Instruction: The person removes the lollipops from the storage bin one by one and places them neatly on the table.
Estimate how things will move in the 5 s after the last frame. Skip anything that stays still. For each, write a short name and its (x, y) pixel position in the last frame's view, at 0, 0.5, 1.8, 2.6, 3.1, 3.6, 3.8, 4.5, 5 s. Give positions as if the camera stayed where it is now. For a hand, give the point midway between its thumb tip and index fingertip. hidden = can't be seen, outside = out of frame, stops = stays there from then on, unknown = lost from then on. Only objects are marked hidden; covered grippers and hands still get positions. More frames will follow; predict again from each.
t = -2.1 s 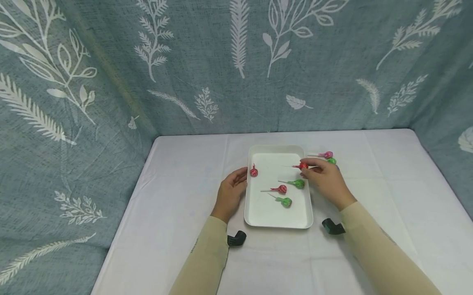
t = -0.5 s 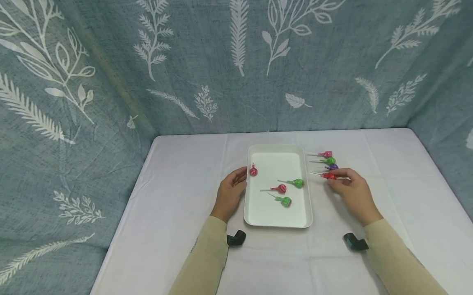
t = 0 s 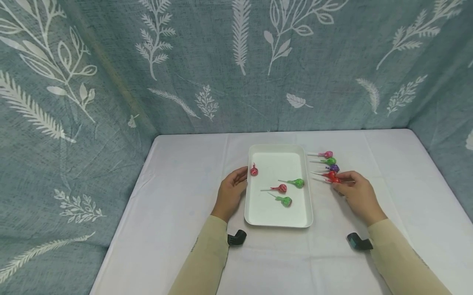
right hand: (321, 179) (322, 179) (321, 181) (322, 180) (325, 176) (322, 170) (318, 168) (300, 162) (284, 162)

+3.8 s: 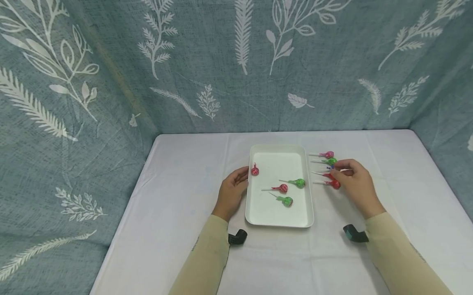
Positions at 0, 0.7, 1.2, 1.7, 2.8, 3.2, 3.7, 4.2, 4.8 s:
right hand: (320, 167) (302, 161) (286, 161) (270, 163) (256, 161) (248, 164) (244, 169) (245, 175) (248, 169)

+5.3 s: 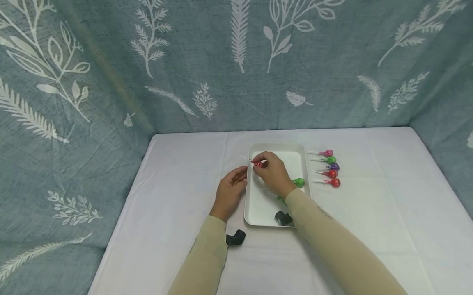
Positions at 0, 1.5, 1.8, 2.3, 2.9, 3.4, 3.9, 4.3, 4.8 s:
red lollipop: (257, 164) (279, 158) (283, 160) (290, 158) (300, 160) (310, 161) (324, 163) (331, 164) (331, 173)
right hand: (244, 163) (267, 156) (270, 158) (278, 157) (287, 159) (297, 160) (311, 161) (318, 162) (319, 171)

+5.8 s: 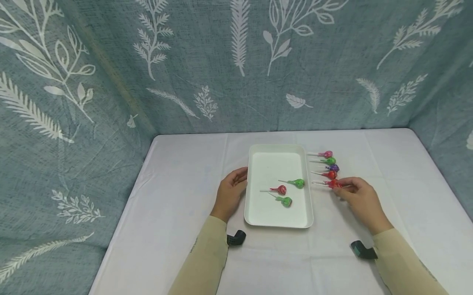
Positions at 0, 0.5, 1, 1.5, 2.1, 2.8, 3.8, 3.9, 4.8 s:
right hand: (323, 185) (322, 188) (322, 190) (323, 190) (328, 182) (335, 173) (307, 178) (304, 178) (279, 178)

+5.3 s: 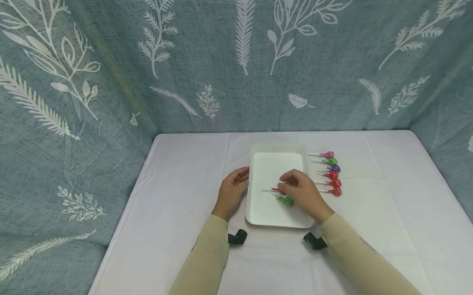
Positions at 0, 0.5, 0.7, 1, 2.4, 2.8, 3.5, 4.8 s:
red lollipop: (281, 190) (277, 189) (278, 189) (277, 189) (280, 182) (292, 176) (307, 178) (324, 187)
right hand: (269, 181) (266, 188) (266, 188) (264, 188) (268, 181) (279, 175) (295, 176) (311, 184)

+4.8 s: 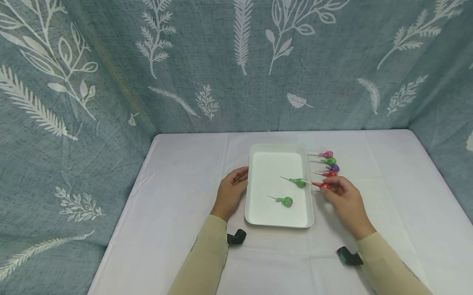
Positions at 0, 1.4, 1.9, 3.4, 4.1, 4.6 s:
red lollipop: (323, 186) (333, 194) (336, 198) (337, 203) stops
right hand: (310, 183) (320, 193) (324, 196) (325, 200) (328, 197) (327, 189)

